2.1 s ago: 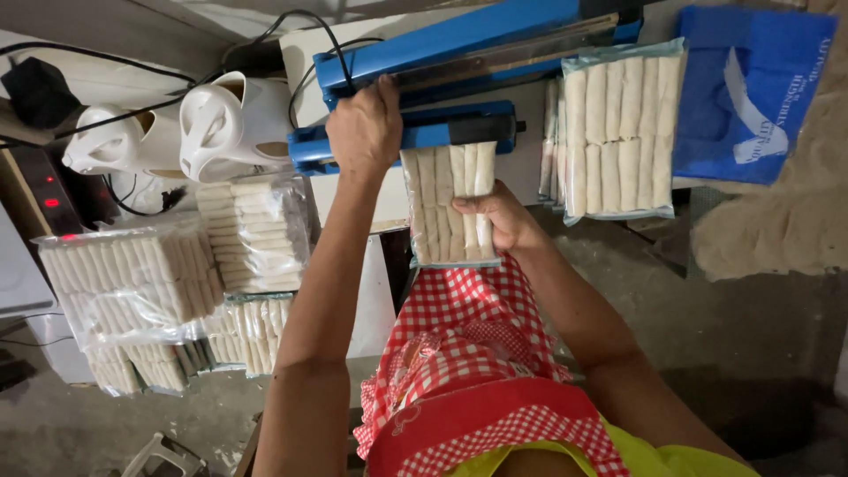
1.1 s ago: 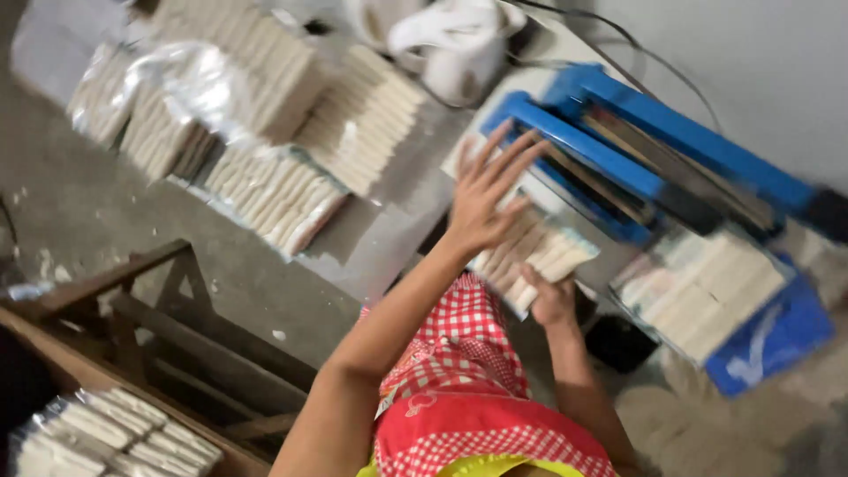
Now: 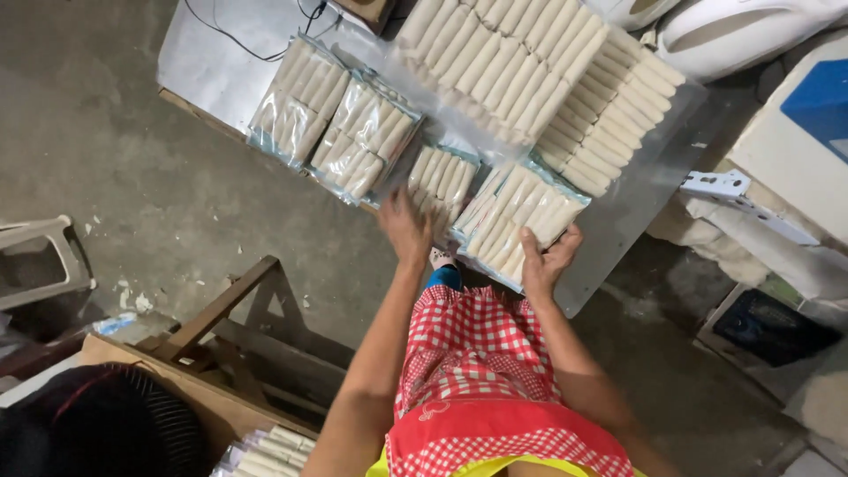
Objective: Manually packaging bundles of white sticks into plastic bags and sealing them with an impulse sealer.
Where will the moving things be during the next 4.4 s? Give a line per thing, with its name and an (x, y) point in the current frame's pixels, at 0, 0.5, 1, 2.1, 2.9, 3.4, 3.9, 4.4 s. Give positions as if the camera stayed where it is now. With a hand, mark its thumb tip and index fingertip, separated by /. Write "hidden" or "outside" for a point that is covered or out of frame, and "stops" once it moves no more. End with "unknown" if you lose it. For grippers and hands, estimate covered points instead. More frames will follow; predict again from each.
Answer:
plastic bag of white sticks: (363, 140) (363, 140) (364, 143) outside outside outside outside outside
left hand: (433, 207)/(405, 183) (381, 180)/(352, 150) (359, 192)/(357, 196) outside outside outside outside outside
right hand: (521, 227)/(567, 220) (437, 224)/(490, 193) (378, 242)/(393, 206) outside outside outside outside outside

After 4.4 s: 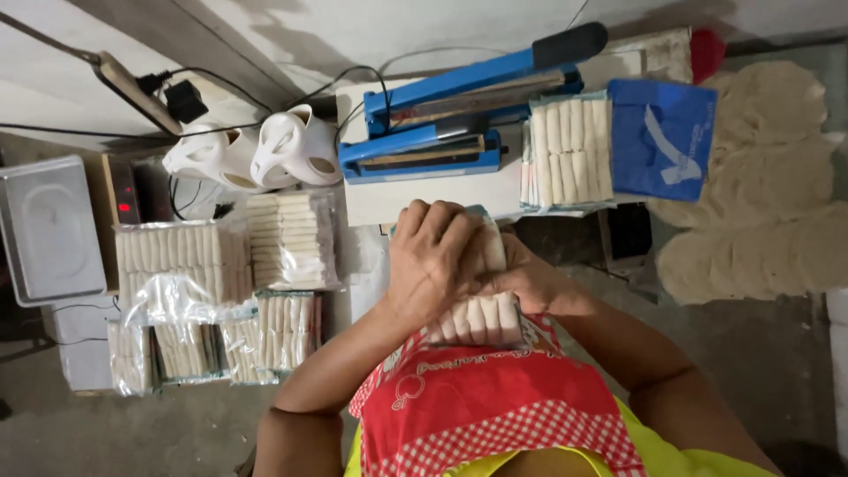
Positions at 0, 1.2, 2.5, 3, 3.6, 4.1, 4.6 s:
small blue impulse sealer arm: (415, 138) (415, 138) (415, 138) (415, 138) (415, 138) (425, 150) (425, 152)
plastic bag of white sticks: (466, 281) (450, 285) (457, 207) (455, 232) (442, 202) (445, 209) (444, 216)
left hand: (489, 253)/(475, 225) (424, 251)/(416, 240) (450, 236)/(458, 236) (446, 194)/(441, 189) (472, 199)/(462, 161) (419, 130)/(407, 152) (415, 134)/(407, 152)
right hand: (462, 297)/(464, 277) (444, 282)/(443, 267) (475, 230)/(482, 228) (453, 239)/(451, 225) (440, 206)/(441, 194) (440, 196)/(445, 194) (437, 201)/(442, 203)

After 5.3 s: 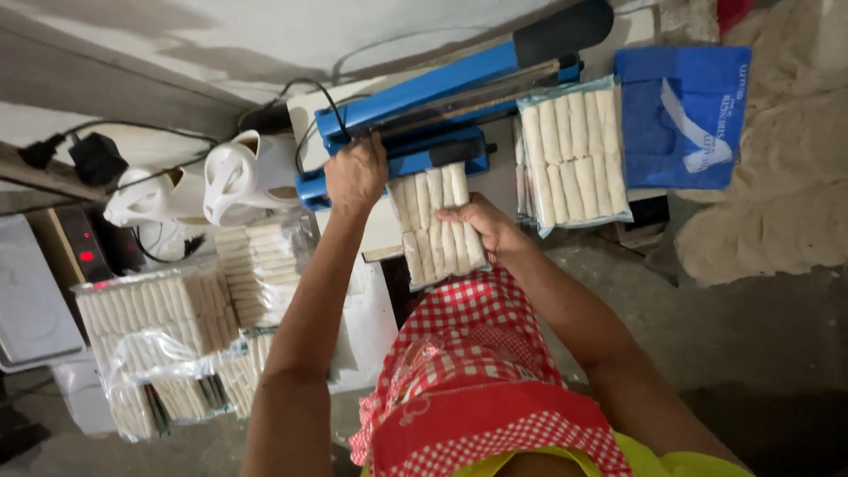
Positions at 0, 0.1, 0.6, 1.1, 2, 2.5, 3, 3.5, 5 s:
plastic bag of white sticks: (439, 225) (440, 224) (436, 222) (433, 228) (437, 230) (275, 394) (243, 381) (237, 387) (237, 387)
plastic bag of white sticks: (182, 399) (182, 399) (182, 399) (182, 399) (182, 399) (182, 399) (182, 399) (190, 393) (315, 442)
left hand: (379, 137)/(373, 160) (382, 137)/(376, 158) (353, 127)/(360, 152) (380, 136)/(376, 157) (358, 232)/(323, 202) (221, 405)/(234, 414) (237, 379)/(249, 384) (237, 395)/(255, 389) (266, 398)/(267, 379)
right hand: (433, 215)/(439, 213) (432, 215)/(438, 212) (429, 215)/(436, 209) (425, 219)/(430, 213) (426, 234)/(427, 206) (267, 404)/(273, 366) (284, 404)/(259, 397) (238, 410)/(219, 401) (383, 392)/(375, 360)

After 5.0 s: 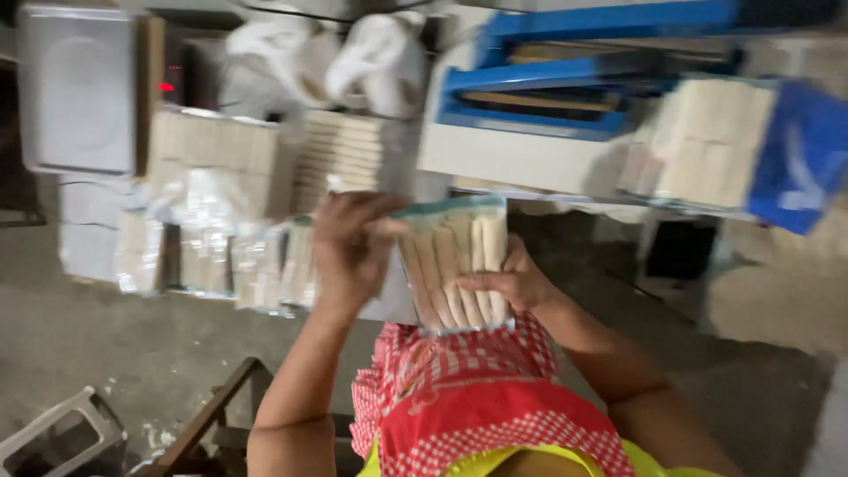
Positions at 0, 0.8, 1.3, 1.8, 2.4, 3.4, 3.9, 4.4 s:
small blue impulse sealer arm: (556, 73) (556, 73) (556, 73) (556, 73) (556, 73) (551, 90) (535, 109) (537, 110)
plastic bag of white sticks: (453, 265) (576, 145) (583, 140) (590, 146) (550, 148) (534, 174) (544, 174) (553, 178)
left hand: (399, 219)/(405, 203) (591, 145)/(586, 141) (574, 157)/(569, 157) (545, 133)/(527, 140) (510, 140)/(503, 121) (536, 49)/(517, 78) (523, 78)/(506, 95) (526, 86)/(511, 103)
right hand: (459, 288)/(459, 258) (535, 199)/(544, 192) (548, 193)/(553, 189) (569, 181)/(565, 153) (531, 158)/(533, 147) (525, 173)/(522, 171) (527, 175)/(524, 173) (533, 179)/(527, 178)

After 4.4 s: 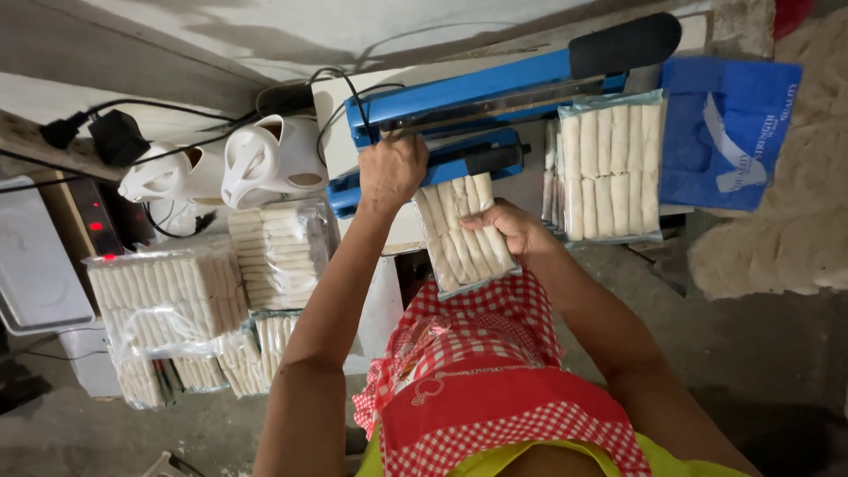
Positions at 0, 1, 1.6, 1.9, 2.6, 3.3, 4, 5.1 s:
plastic bag of white sticks: (466, 235) (465, 234) (470, 231) (470, 229) (473, 231) (460, 232) (457, 231) (300, 335)
left hand: (418, 140)/(410, 160) (411, 130)/(403, 150) (413, 137)/(405, 155) (405, 128)/(400, 148) (411, 133)/(407, 150) (400, 133)/(397, 155) (410, 132)/(406, 153) (259, 349)/(226, 336)
right hand: (456, 228)/(456, 218) (459, 227)/(459, 217) (458, 229)/(459, 212) (459, 228)/(461, 211) (461, 234)/(462, 216) (449, 234)/(451, 212) (451, 229)/(454, 208) (306, 329)/(340, 289)

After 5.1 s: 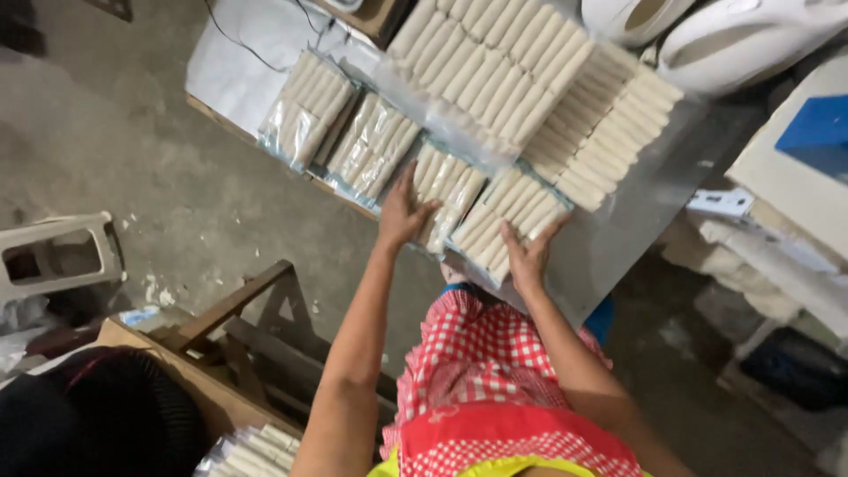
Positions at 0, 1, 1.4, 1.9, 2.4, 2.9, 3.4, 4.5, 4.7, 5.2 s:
plastic bag of white sticks: (371, 148) (340, 205) (520, 298) outside outside outside outside outside outside outside
left hand: (442, 201)/(415, 159) (332, 232)/(319, 233) (452, 292)/(459, 286) outside outside outside outside outside outside outside
right hand: (503, 222)/(566, 213) (360, 214)/(373, 166) (489, 329)/(450, 253) outside outside outside outside outside outside (842, 261)/(832, 239)

